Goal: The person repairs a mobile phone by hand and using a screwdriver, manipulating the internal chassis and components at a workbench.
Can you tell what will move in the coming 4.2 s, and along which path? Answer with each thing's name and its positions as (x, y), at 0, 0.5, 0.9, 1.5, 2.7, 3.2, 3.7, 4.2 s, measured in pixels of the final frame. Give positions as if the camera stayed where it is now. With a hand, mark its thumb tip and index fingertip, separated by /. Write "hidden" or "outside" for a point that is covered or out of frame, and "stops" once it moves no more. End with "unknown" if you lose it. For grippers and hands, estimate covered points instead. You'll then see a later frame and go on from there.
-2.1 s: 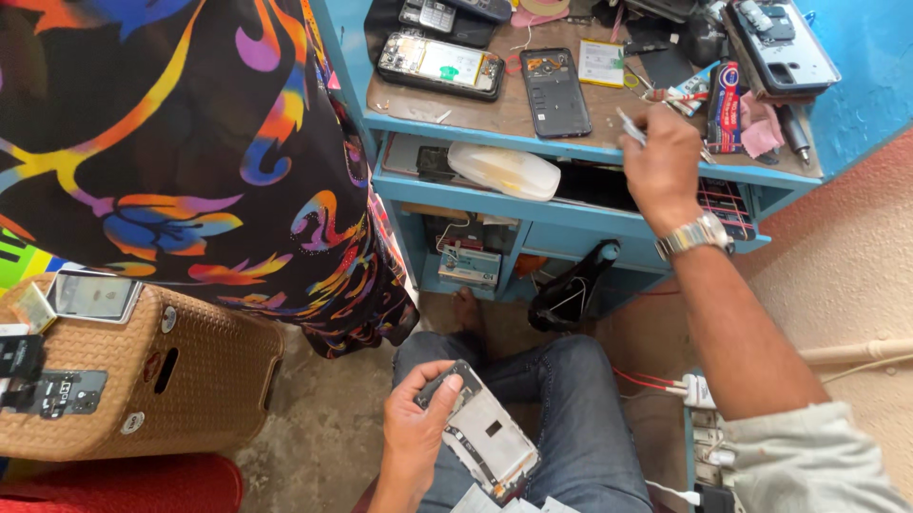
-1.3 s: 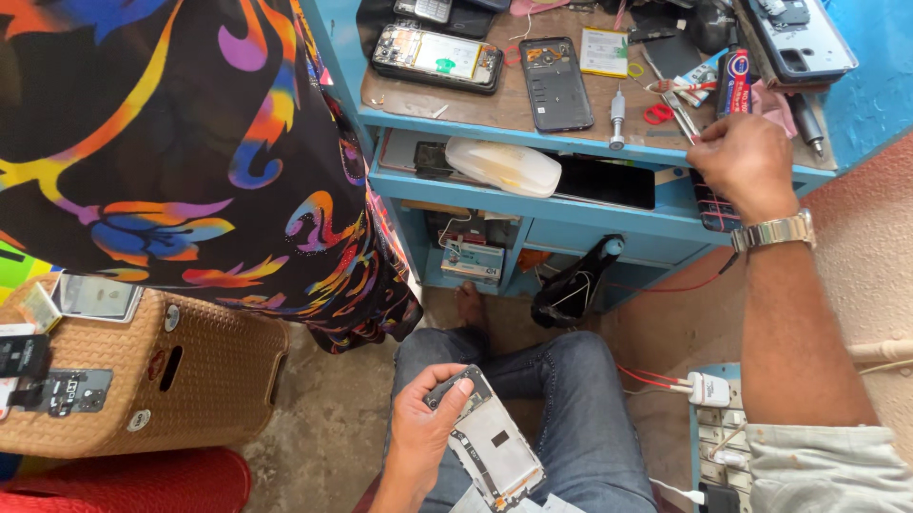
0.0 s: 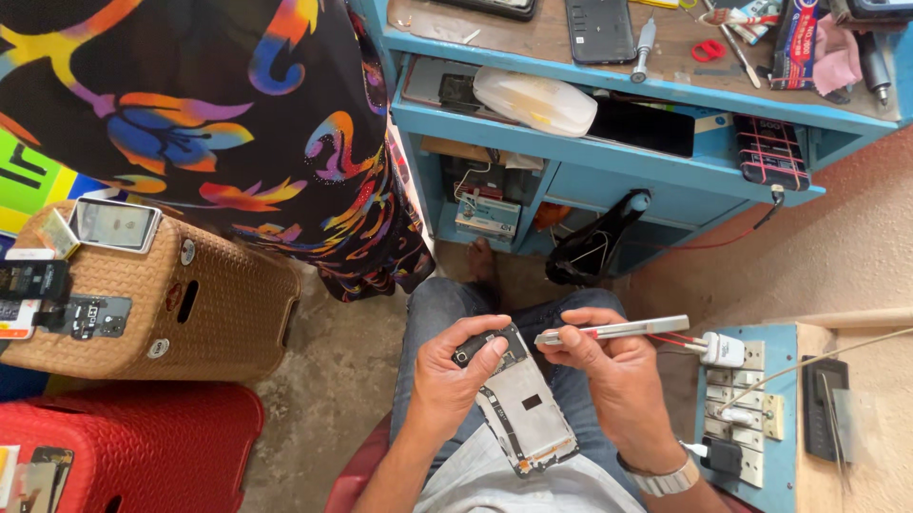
opened phone chassis: (519, 402) (518, 406) (517, 412) (519, 422) (517, 429) (525, 430) (521, 422) (504, 394)
metal tweezers: (616, 329) (603, 352) (587, 343) (587, 352) (597, 344) (546, 340) (549, 330) (735, 74)
left hand: (505, 346)/(508, 323) (505, 353)/(505, 330) (505, 360)/(505, 336) (502, 355)/(512, 352) (500, 356)/(504, 354) (499, 357)/(510, 354) (508, 373)/(507, 359) (489, 346)/(487, 330)
right hand: (569, 332)/(565, 320) (553, 348)/(545, 336) (558, 343)/(545, 340) (554, 354)/(541, 350) (577, 345)/(554, 349) (524, 379)/(523, 377) (527, 373)/(520, 372) (733, 97)/(736, 90)

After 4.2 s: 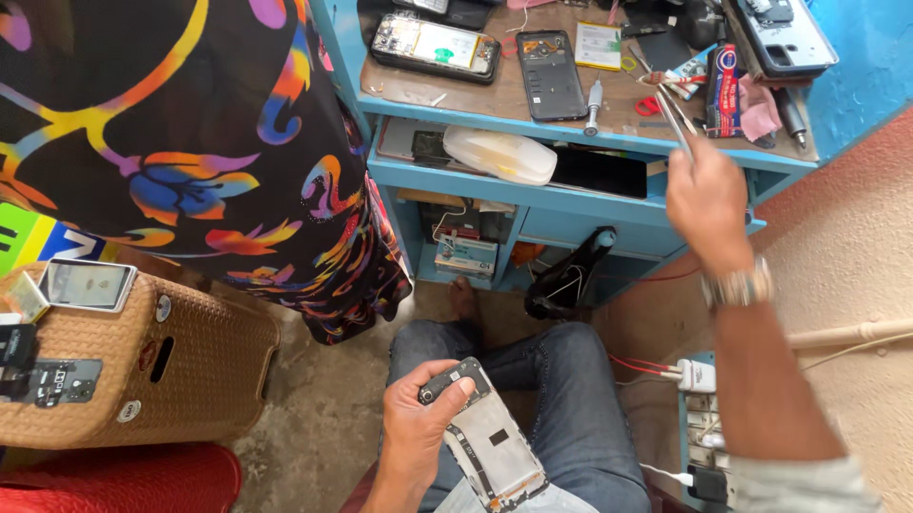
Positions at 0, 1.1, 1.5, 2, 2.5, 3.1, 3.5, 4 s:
opened phone chassis: (486, 435) (481, 407) (479, 406) (476, 407) (474, 392) (469, 395) (463, 394) (441, 374)
small grey screwdriver: hidden (606, 100) (614, 94) (644, 85) (517, 340) (489, 356) (485, 358) (493, 367)
metal tweezers: (676, 125) hidden hidden hidden (657, 107) stops
left hand: (470, 386)/(467, 370) (465, 363)/(462, 350) (464, 360)/(460, 346) (462, 362)/(458, 348) (460, 350)/(456, 340) (455, 356)/(451, 345) (452, 356)/(444, 345) (451, 362)/(444, 345)
right hand: (678, 143)/(680, 137) (608, 107)/(631, 85) (615, 102)/(634, 91) (648, 83)/(653, 84) (522, 353)/(518, 323) (500, 369)/(493, 338) (500, 374)/(490, 346) (491, 370)/(497, 347)

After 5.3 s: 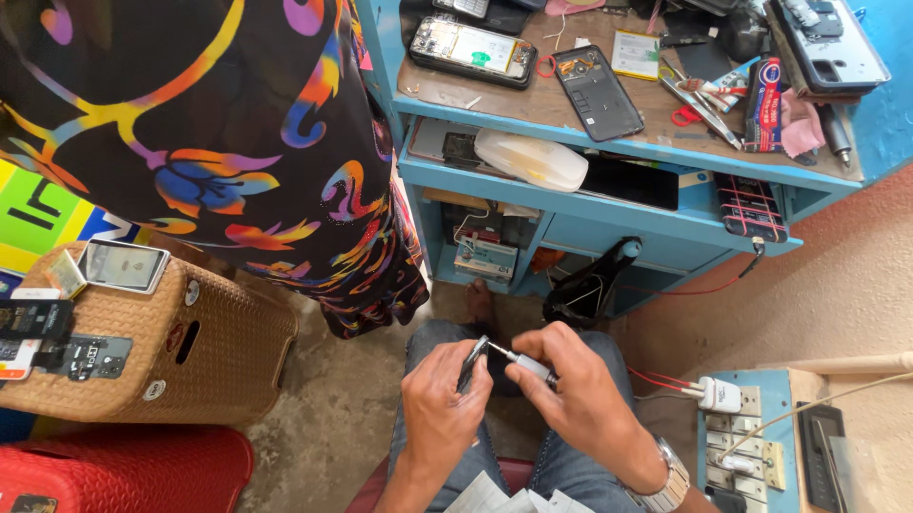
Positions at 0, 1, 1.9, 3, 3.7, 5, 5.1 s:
opened phone chassis: (471, 368) (492, 397) (513, 405) (517, 394) (481, 397) (477, 385) (480, 383)
small grey screwdriver: (529, 366) (542, 359) (543, 343) (558, 328) (658, 115) (654, 108) (648, 114)
left hand: (482, 359)/(478, 345) (486, 357)/(481, 343) (490, 363)/(480, 347) (509, 359)/(516, 359) (463, 348)/(471, 346) (459, 339)/(461, 326) (463, 338)/(460, 319)
right hand: (517, 367)/(521, 350) (524, 362)/(531, 346) (532, 357)/(526, 347) (534, 343)/(536, 337) (644, 109)/(655, 104) (638, 106)/(647, 101) (633, 113)/(641, 108)

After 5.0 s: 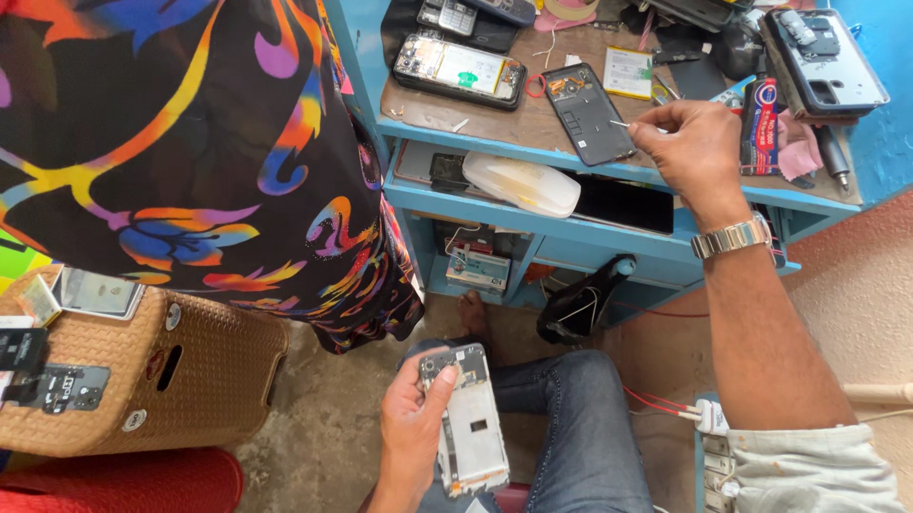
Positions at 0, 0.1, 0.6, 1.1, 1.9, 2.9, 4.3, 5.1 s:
opened phone chassis: (468, 419) (471, 417) (471, 409) (506, 421) (499, 444) (486, 439) (477, 395) (493, 386)
small grey screwdriver: (649, 130) (644, 136) (651, 134) (561, 374) (556, 418) (554, 415) (516, 395) (529, 388)
left hand: (449, 371)/(453, 356) (454, 369)/(451, 348) (453, 363)/(437, 323) (497, 380)/(506, 362) (495, 400)/(501, 392) (482, 399)/(461, 344) (483, 395)/(475, 367) (499, 386)/(492, 358)
right hand: (633, 129)/(642, 122) (628, 135)/(637, 129) (633, 128)/(641, 121) (543, 382)/(544, 360) (534, 424)/(534, 400) (537, 424)/(542, 394) (518, 391)/(518, 378) (533, 385)/(529, 378)

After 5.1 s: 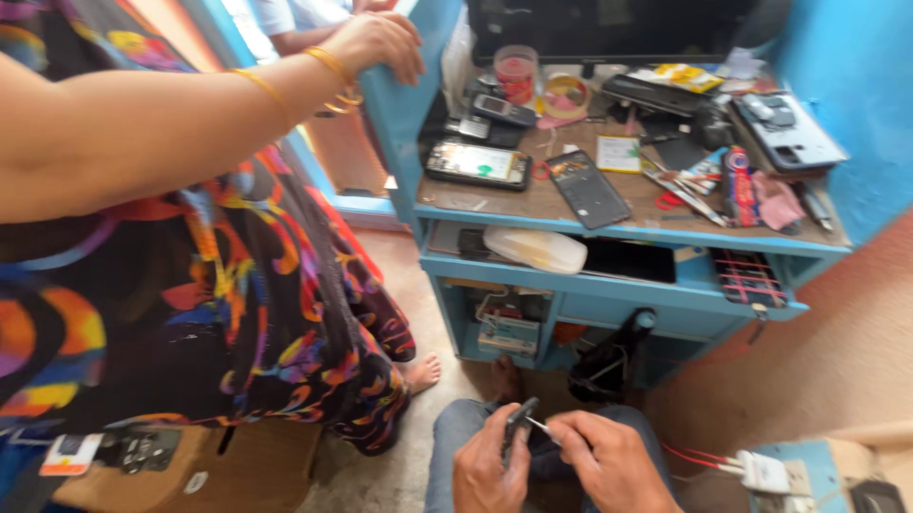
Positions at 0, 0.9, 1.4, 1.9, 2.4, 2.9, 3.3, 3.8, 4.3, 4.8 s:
opened phone chassis: (516, 430) (493, 472) (491, 471) (522, 447) (531, 468) (527, 475) (524, 475) (520, 480) (527, 488) (525, 466)
small grey screwdriver: (552, 433) (647, 225) (628, 210) (555, 380) (554, 434) (554, 441) (572, 448) (569, 450) (569, 459) (583, 448)
left hand: (522, 431)/(514, 403) (486, 441)/(476, 407) (480, 435)/(468, 404) (511, 418)/(517, 405) (517, 438)/(527, 421) (519, 436)/(527, 431) (518, 437)/(524, 431) (517, 440)/(523, 436) (521, 448)/(523, 442) (521, 447)/(524, 436)
right hand: (556, 429)/(552, 424) (629, 221)/(641, 211) (613, 208)/(621, 198) (581, 381)/(571, 379) (572, 437)/(559, 436) (564, 440)/(551, 434) (558, 450)/(555, 440) (556, 455)/(555, 439) (562, 468)/(561, 443) (565, 451)/(571, 428)

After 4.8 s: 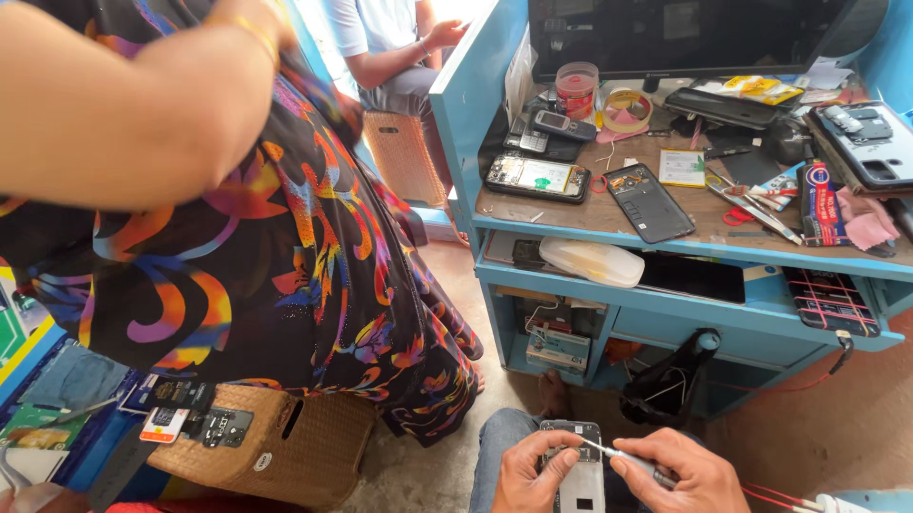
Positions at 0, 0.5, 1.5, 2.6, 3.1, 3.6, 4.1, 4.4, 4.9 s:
opened phone chassis: (575, 473) (574, 480) (568, 462) (566, 434) (569, 432) (566, 437) (562, 437) (549, 480) (536, 481)
small grey screwdriver: (636, 462) (640, 449) (621, 445) (630, 444) (630, 445) (614, 444) (616, 445) (672, 372) (652, 189)
left hand: (571, 454)/(575, 444) (565, 453)/(572, 436) (562, 458)/(576, 432) (566, 449)/(587, 425) (565, 451)/(586, 425) (562, 456)/(582, 432) (561, 457)/(578, 433) (538, 442)/(525, 403) (526, 458)/(499, 416)
right hand: (617, 463)/(624, 441) (625, 454)/(631, 430) (606, 447)/(616, 426) (612, 447)/(622, 426) (614, 444)/(620, 424) (611, 444)/(612, 428) (609, 442)/(612, 437) (663, 378)/(663, 364) (634, 191)/(643, 182)

